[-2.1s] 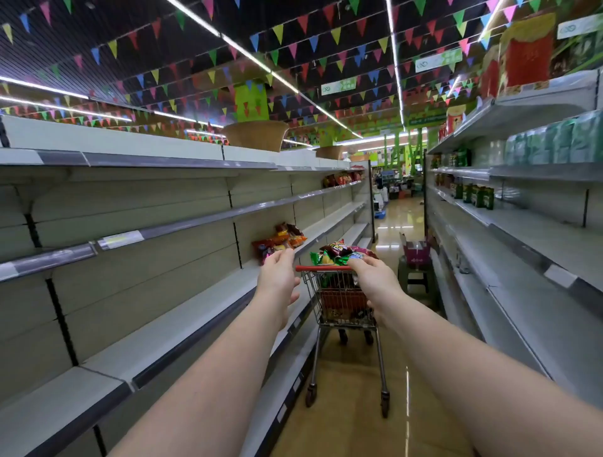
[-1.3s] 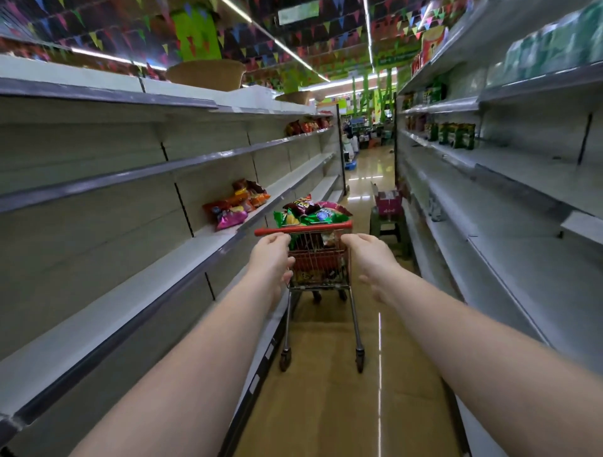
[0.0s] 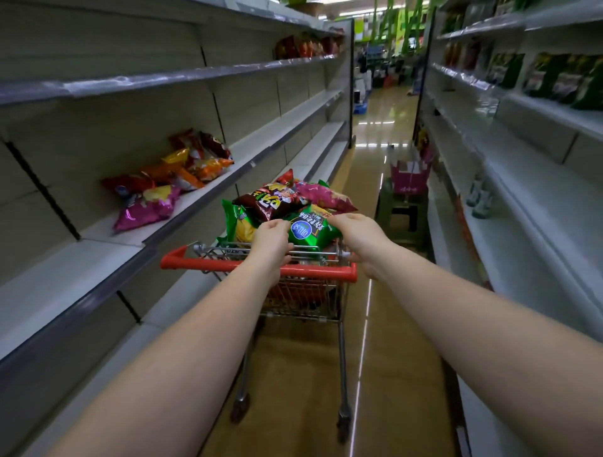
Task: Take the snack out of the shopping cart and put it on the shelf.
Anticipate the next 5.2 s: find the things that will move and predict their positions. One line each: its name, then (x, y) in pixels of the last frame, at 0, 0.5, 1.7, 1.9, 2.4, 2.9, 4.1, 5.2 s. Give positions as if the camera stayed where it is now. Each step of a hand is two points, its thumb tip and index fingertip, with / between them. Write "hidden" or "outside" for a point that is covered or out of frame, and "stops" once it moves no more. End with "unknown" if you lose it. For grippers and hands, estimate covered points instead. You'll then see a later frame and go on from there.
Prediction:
dark brown potato sticks bag: (271, 201) (271, 201) (270, 204) (270, 207) (261, 181) (282, 215) (276, 138) (352, 74)
green barbecue chips bag: (309, 231) (309, 231) (309, 231) (309, 231) (309, 231) (309, 231) (289, 127) (376, 65)
left hand: (285, 222)/(285, 221) (310, 210)/(310, 214) (275, 202)/(276, 212) (273, 203)/(281, 202) (260, 165)/(238, 190) (281, 194)/(267, 199) (297, 111)/(243, 118) (366, 57)/(339, 47)
right hand: (324, 214)/(329, 214) (341, 195)/(340, 196) (262, 188)/(249, 184) (258, 194)/(251, 193) (257, 155)/(254, 164) (297, 212)/(282, 216) (293, 120)/(290, 115) (375, 59)/(384, 55)

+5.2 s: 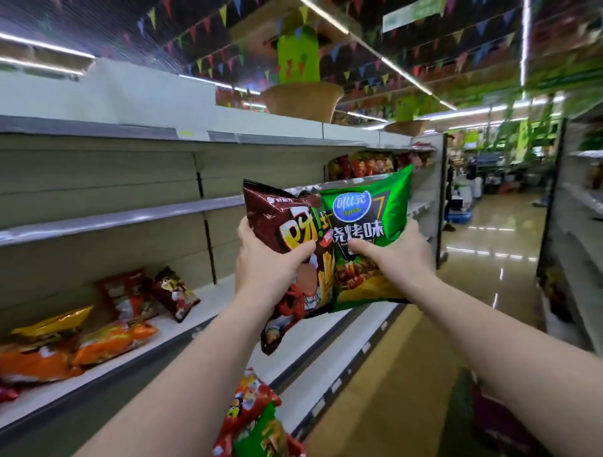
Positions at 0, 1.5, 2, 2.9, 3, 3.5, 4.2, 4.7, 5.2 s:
dark brown potato sticks bag: (290, 262) (361, 195) (348, 186) (356, 170) (357, 168) (355, 166) (369, 164) (374, 164) (358, 163)
green barbecue chips bag: (366, 240) (391, 191) (374, 180) (377, 169) (376, 168) (373, 165) (370, 168) (361, 169) (344, 168)
left hand: (310, 237)/(255, 211) (371, 186)/(347, 177) (356, 178)/(338, 170) (363, 164)/(346, 158) (363, 162)/(347, 156) (363, 160)/(347, 158) (366, 160)/(360, 159) (369, 158)/(365, 161) (351, 156)/(353, 160)
right hand: (349, 236)/(388, 221) (385, 188)/(400, 184) (369, 178)/(383, 175) (372, 166)/(379, 163) (373, 165)/(378, 161) (369, 162)/(372, 161) (368, 164)/(365, 163) (358, 161)/(354, 166) (337, 161)/(337, 165)

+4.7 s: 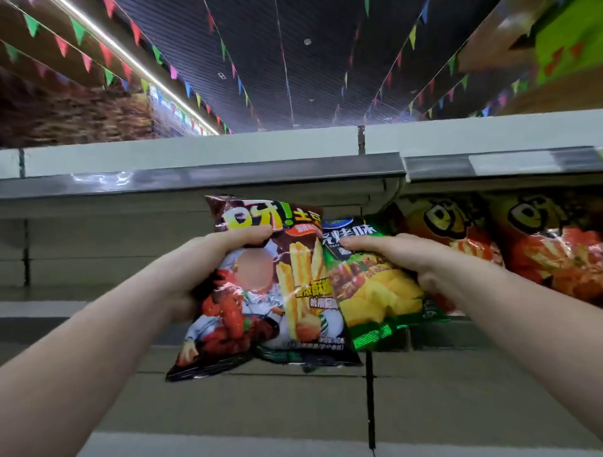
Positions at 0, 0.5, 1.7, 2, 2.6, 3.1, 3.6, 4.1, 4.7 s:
dark brown potato sticks bag: (269, 287) (286, 256) (331, 257) (330, 257) (324, 241) (324, 241) hidden hidden hidden
green barbecue chips bag: (372, 283) (360, 258) (295, 224) (295, 224) (295, 224) (295, 224) hidden hidden hidden
left hand: (280, 239)/(293, 252) (292, 221)/(299, 241) (334, 236)/(325, 237) (331, 232)/(308, 237) (262, 234)/(260, 234) outside/(3, 322) outside outside outside
right hand: (336, 244)/(351, 261) (324, 235)/(331, 245) (350, 258)/(357, 241) (349, 262)/(358, 241) (290, 252)/(288, 239) (56, 348)/(50, 328) outside outside outside

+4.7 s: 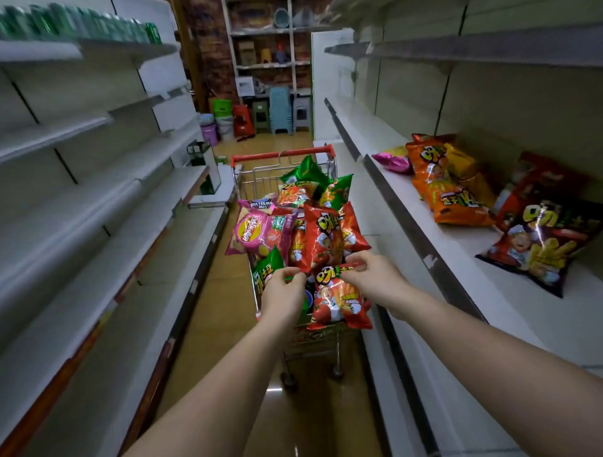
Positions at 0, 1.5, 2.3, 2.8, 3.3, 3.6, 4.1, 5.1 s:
red potato sticks bag: (322, 237) (324, 223) (238, 205) (221, 227) (223, 231) (225, 193) (256, 133) (383, 54)
pink Lay's chips bag: (263, 231) (263, 231) (279, 232) (267, 236) (270, 238) (269, 192) (311, 134) (457, 40)
left hand: (301, 271)/(303, 270) (333, 219)/(308, 217) (243, 195)/(221, 199) (225, 218)/(205, 222) (227, 218)/(210, 226) (232, 183)/(211, 186) (264, 124)/(239, 123) (398, 33)/(394, 24)
right hand: (338, 269)/(342, 257) (332, 224)/(340, 220) (282, 214)/(292, 206) (249, 217)/(258, 204) (250, 230)/(266, 225) (258, 188)/(269, 186) (308, 125)/(324, 121) (492, 33)/(548, 23)

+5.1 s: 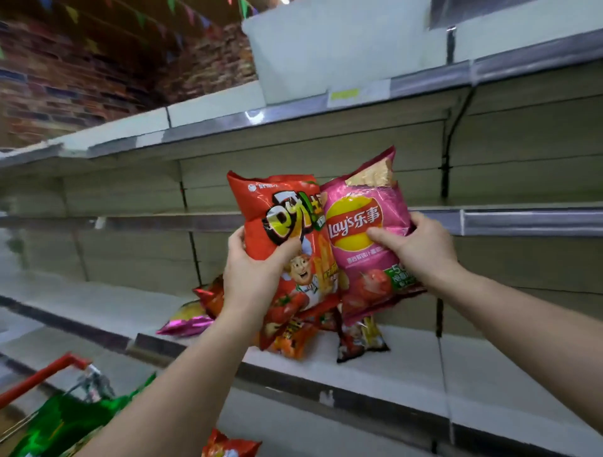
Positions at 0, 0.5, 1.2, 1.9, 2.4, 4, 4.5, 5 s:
red potato sticks bag: (290, 253) (538, 198) outside hidden hidden hidden outside outside
pink Lay's chips bag: (369, 237) outside hidden hidden hidden hidden hidden hidden
left hand: (303, 235)/(262, 223) (540, 181)/(472, 164) unknown
right hand: (365, 227)/(380, 218) outside unknown

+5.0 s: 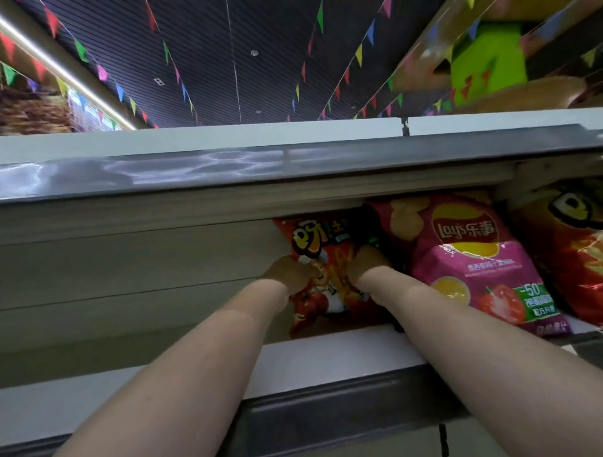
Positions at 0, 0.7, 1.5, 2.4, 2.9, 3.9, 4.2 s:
red potato sticks bag: (325, 271) (324, 268) (339, 287) hidden hidden hidden hidden
left hand: (320, 263)/(311, 265) (314, 262)/(298, 251) (79, 334)/(88, 320) unknown
right hand: (350, 258)/(357, 256) (347, 269)/(354, 256) (156, 340)/(154, 312) unknown

